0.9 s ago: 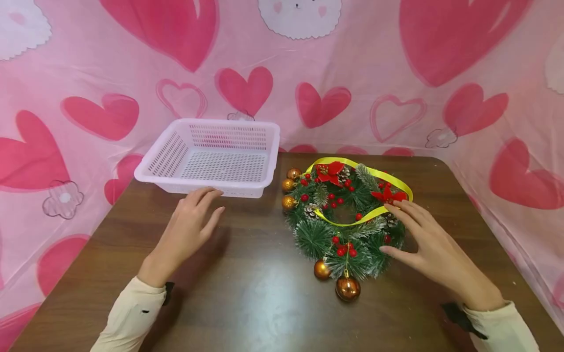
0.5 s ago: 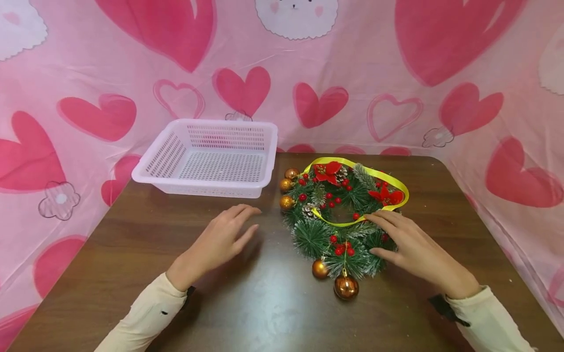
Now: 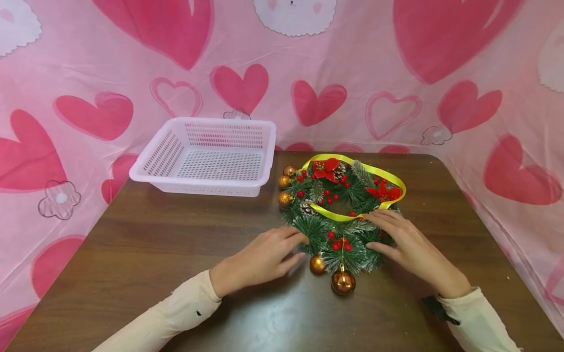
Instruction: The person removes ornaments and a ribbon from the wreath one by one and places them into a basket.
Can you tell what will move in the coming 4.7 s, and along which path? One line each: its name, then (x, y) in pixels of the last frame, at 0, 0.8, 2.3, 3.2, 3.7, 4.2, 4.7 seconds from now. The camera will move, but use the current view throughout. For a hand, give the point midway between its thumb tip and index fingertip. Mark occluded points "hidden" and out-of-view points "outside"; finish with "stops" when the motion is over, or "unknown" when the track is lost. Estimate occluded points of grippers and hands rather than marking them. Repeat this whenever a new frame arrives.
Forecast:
small gold ball ornament: (318, 264) (311, 248) (304, 231) (308, 227) (309, 233) (303, 232) (313, 218)
left hand: (307, 253) (313, 250) (313, 237) (315, 224) (315, 233) (309, 239) (320, 223)

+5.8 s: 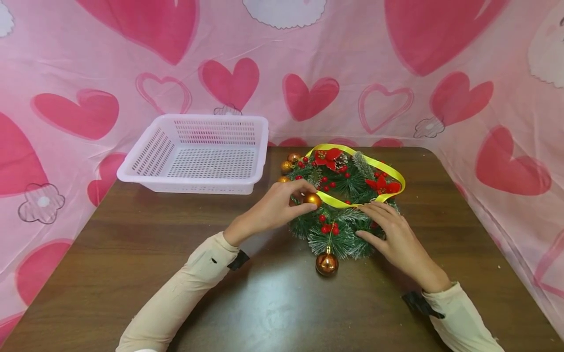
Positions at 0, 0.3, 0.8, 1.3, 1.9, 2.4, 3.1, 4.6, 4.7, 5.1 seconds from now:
small gold ball ornament: (313, 201) (312, 200) (309, 196) (301, 185) (276, 163) (257, 150) (233, 141) hidden hidden (240, 176)
left hand: (317, 202) (316, 200) (314, 196) (305, 186) (279, 163) (259, 150) (233, 141) (223, 160) (224, 160) (232, 158)

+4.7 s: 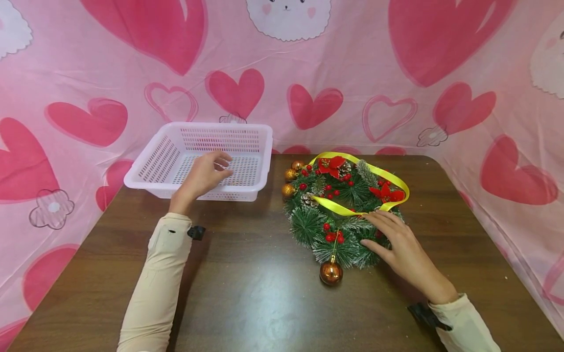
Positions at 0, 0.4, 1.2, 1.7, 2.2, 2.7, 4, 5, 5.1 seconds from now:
large shiny copper ball ornament: (330, 274) (330, 274) (330, 274) (330, 274) (330, 274) (332, 274) (331, 277) (346, 272) (347, 272)
left hand: (229, 166) (237, 165) (280, 181) (319, 227) (331, 262) (333, 267) (331, 281) (346, 275) (347, 275)

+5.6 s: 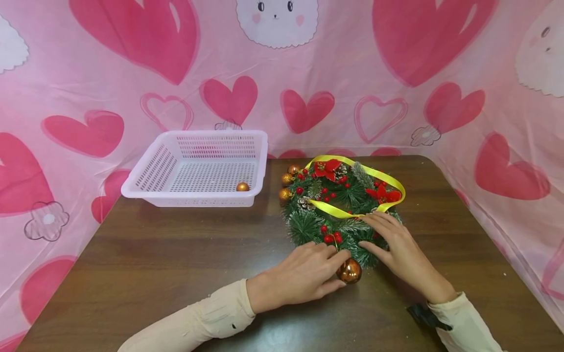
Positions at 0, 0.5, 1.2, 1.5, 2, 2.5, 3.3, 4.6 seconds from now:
large shiny copper ball ornament: (349, 271) (350, 266) (352, 254) (346, 237) (330, 213) (299, 187) (234, 148) (227, 174)
left hand: (348, 274) (350, 270) (351, 255) (346, 239) (327, 214) (297, 190) (231, 150) (223, 176)

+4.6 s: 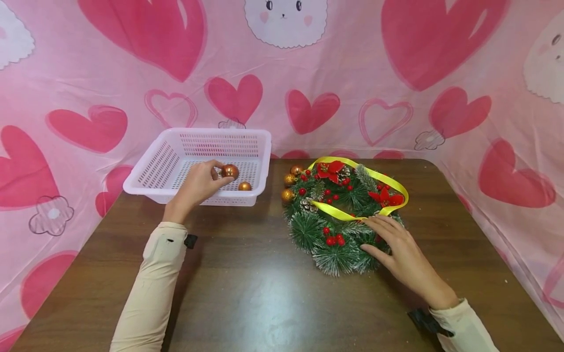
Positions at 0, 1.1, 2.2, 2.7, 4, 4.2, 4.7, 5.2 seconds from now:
large shiny copper ball ornament: (230, 173) (251, 178) stops
left hand: (226, 175) (234, 167) (282, 187) (290, 192) stops

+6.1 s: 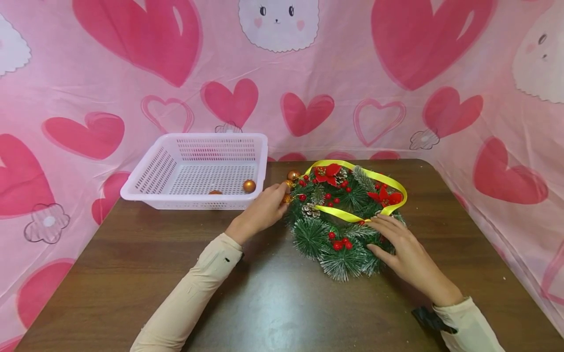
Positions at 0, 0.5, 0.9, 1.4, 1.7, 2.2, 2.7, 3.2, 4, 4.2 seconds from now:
small textured gold ball ornament: (285, 198) (286, 199) (288, 198) (288, 195) (284, 183) (273, 172) (254, 159) (242, 157) (230, 161) (230, 164)
left hand: (289, 200) (289, 199) (290, 199) (290, 193) (287, 183) (276, 171) (257, 160) (243, 156) (231, 160) (232, 162)

